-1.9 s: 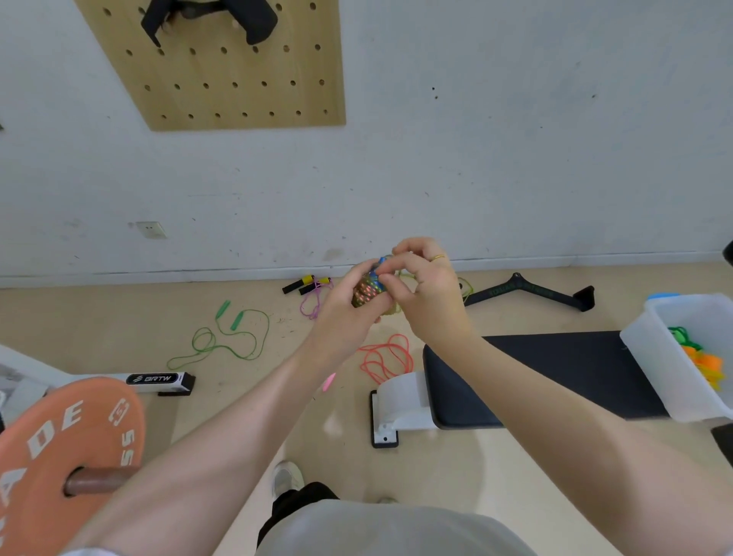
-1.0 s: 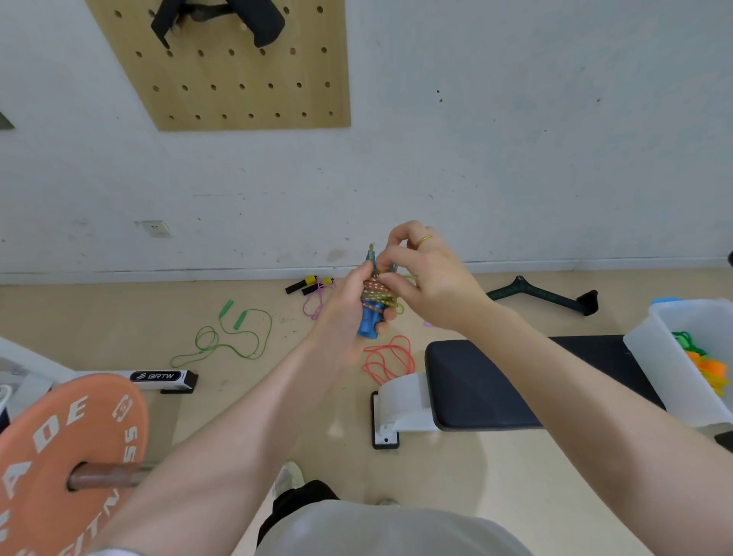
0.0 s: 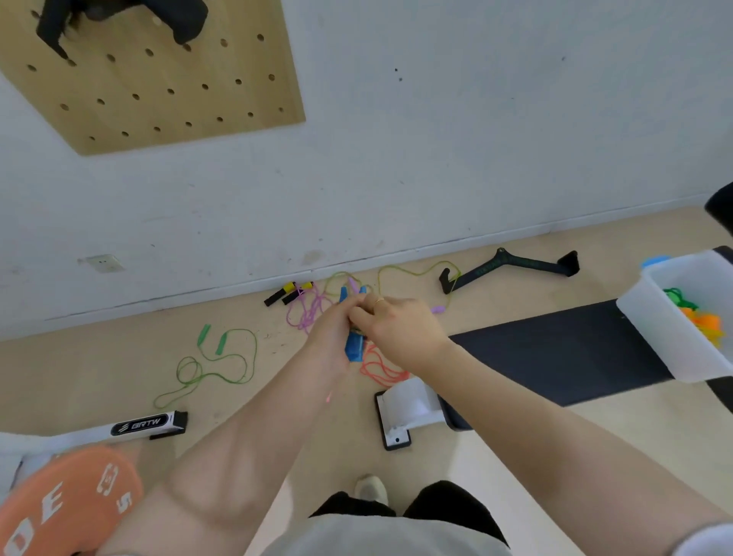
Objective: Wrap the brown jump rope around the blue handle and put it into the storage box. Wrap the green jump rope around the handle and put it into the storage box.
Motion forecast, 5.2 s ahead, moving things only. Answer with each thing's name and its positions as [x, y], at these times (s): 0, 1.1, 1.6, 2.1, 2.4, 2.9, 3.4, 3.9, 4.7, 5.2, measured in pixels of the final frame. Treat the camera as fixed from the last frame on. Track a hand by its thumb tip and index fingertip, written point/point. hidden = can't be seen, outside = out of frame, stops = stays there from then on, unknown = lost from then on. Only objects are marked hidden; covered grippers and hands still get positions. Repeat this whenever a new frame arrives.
brown jump rope with blue handles: [355, 334] [719, 248] [645, 298] [694, 278] hidden hidden hidden hidden hidden hidden
green jump rope with green handles: [211, 362] [211, 362] [211, 362] [211, 362] [211, 362] [211, 362] [211, 362] [211, 362] [218, 348] [174, 288]
left hand: [370, 302]/[367, 310] [690, 267]/[669, 240] [630, 286]/[623, 276] [579, 265]/[576, 260] [442, 311]/[442, 304] [222, 409]/[222, 393] [157, 334]/[160, 328] [172, 320]/[172, 317] [199, 329]/[199, 329] [168, 278]/[172, 280]
right hand: [389, 343]/[373, 325] [692, 248]/[692, 249] [634, 306]/[636, 306] [610, 255]/[596, 263] [494, 286]/[495, 293] [322, 348]/[327, 357] [242, 292]/[244, 301] [214, 307]/[213, 307] [233, 324]/[233, 325] [185, 268]/[179, 270]

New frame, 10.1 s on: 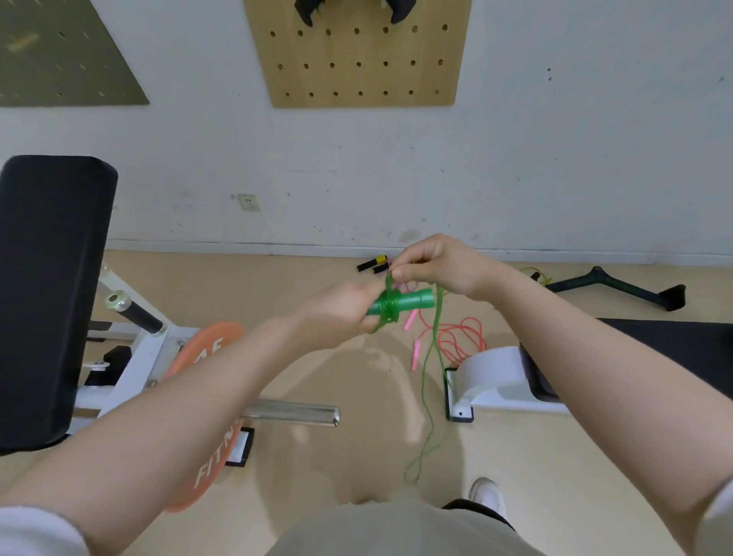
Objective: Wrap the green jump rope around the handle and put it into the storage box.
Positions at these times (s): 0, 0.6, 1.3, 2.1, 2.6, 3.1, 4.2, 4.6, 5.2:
green jump rope with green handles: [392, 304] [435, 258] [478, 233] [421, 270] [411, 262] [429, 291] [385, 331] [446, 289] [464, 269]
left hand: [376, 318]/[384, 302] [418, 269]/[410, 256] [475, 240]/[483, 191] [424, 286]/[420, 240] [413, 279]/[421, 280] [432, 313]/[420, 281] [379, 350]/[373, 300] [462, 319]/[448, 254] [473, 293]/[466, 268]
right hand: [392, 276]/[388, 282] [446, 281]/[471, 290] [456, 242]/[454, 242] [411, 252]/[418, 279] [400, 257]/[423, 300] [417, 256]/[427, 262] [388, 309]/[410, 308] [437, 266]/[441, 271] [495, 270]/[499, 283]

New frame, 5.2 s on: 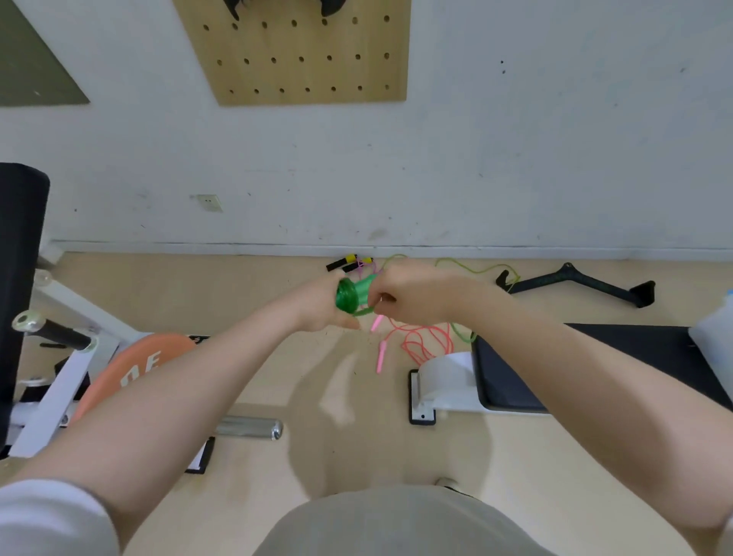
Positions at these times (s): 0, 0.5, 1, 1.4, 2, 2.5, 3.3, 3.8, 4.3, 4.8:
green jump rope with green handles: [353, 295] [454, 266] [407, 239] [473, 248] [499, 255] [481, 321] [404, 282] [391, 279] [387, 288] [397, 260]
left hand: [365, 320]/[359, 292] [479, 291]/[452, 252] [433, 242]/[420, 247] [471, 226]/[456, 236] [491, 231]/[506, 249] [493, 335]/[489, 298] [424, 297]/[423, 282] [419, 303]/[413, 263] [387, 243]/[404, 255] [386, 242]/[402, 236]
right hand: [382, 297]/[388, 311] [441, 224]/[453, 237] [453, 277]/[445, 280] [477, 276]/[484, 301] [506, 270]/[521, 288] [501, 317]/[493, 351] [433, 272]/[420, 287] [408, 264]/[393, 257] [405, 264]/[394, 259] [405, 247]/[413, 231]

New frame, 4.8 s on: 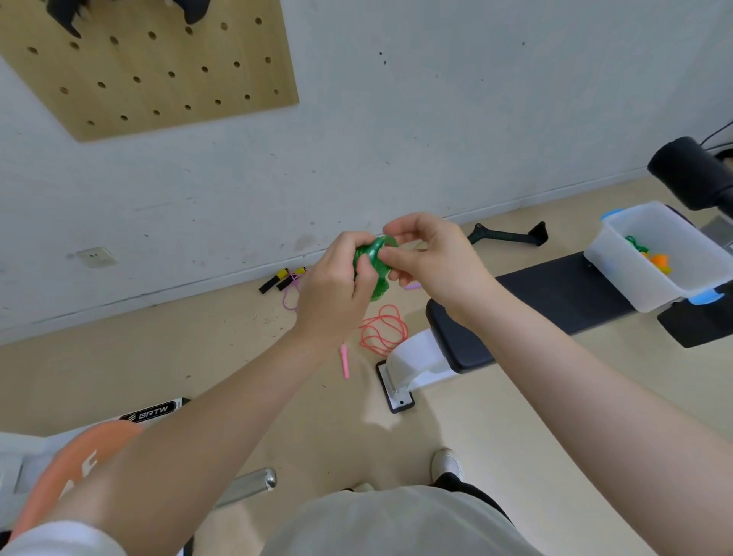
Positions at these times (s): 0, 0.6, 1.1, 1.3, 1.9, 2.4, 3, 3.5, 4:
green jump rope with green handles: [376, 266] [370, 302] [367, 300] [361, 304] [371, 304] [425, 267] [530, 220] [530, 193] [524, 192]
left hand: [363, 252]/[370, 241] [375, 272]/[393, 265] [370, 271]/[382, 267] [369, 272]/[378, 271] [379, 272]/[387, 269] [423, 241]/[432, 239] [523, 200]/[542, 193] [527, 149]/[547, 168] [526, 151]/[536, 173]
right hand: [380, 251]/[382, 233] [376, 261]/[388, 263] [376, 279]/[374, 266] [370, 281]/[374, 271] [378, 264]/[376, 262] [434, 239]/[431, 239] [533, 198]/[540, 194] [535, 175]/[551, 172] [528, 194]/[540, 185]

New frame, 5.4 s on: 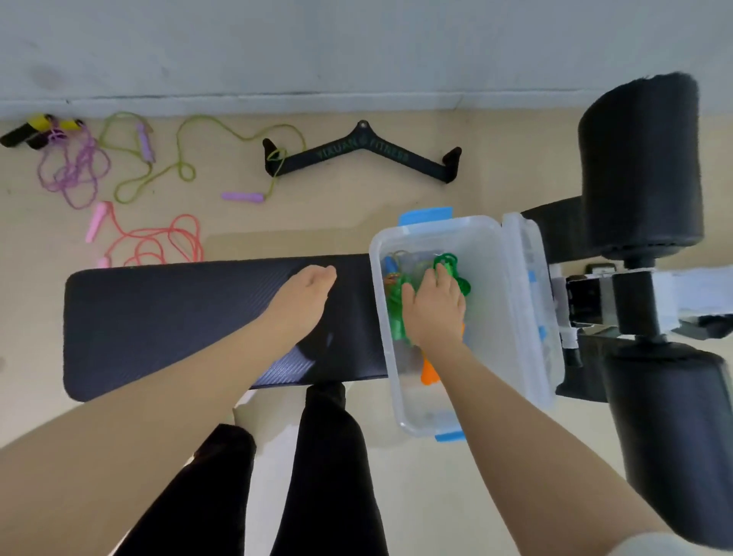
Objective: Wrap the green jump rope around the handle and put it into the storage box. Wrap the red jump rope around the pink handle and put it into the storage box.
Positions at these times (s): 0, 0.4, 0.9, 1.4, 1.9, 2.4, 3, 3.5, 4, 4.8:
red jump rope with pink handles: [151, 242] [151, 242] [151, 242] [151, 242] [151, 242] [144, 241] outside hidden hidden hidden
left hand: [332, 265]/[336, 273] [97, 290]/[124, 285] outside outside outside [104, 225]/[104, 218] outside unknown
right hand: [409, 283]/[431, 269] [221, 264]/[225, 289] outside outside [14, 233]/[20, 231] [131, 254]/[134, 253] outside unknown

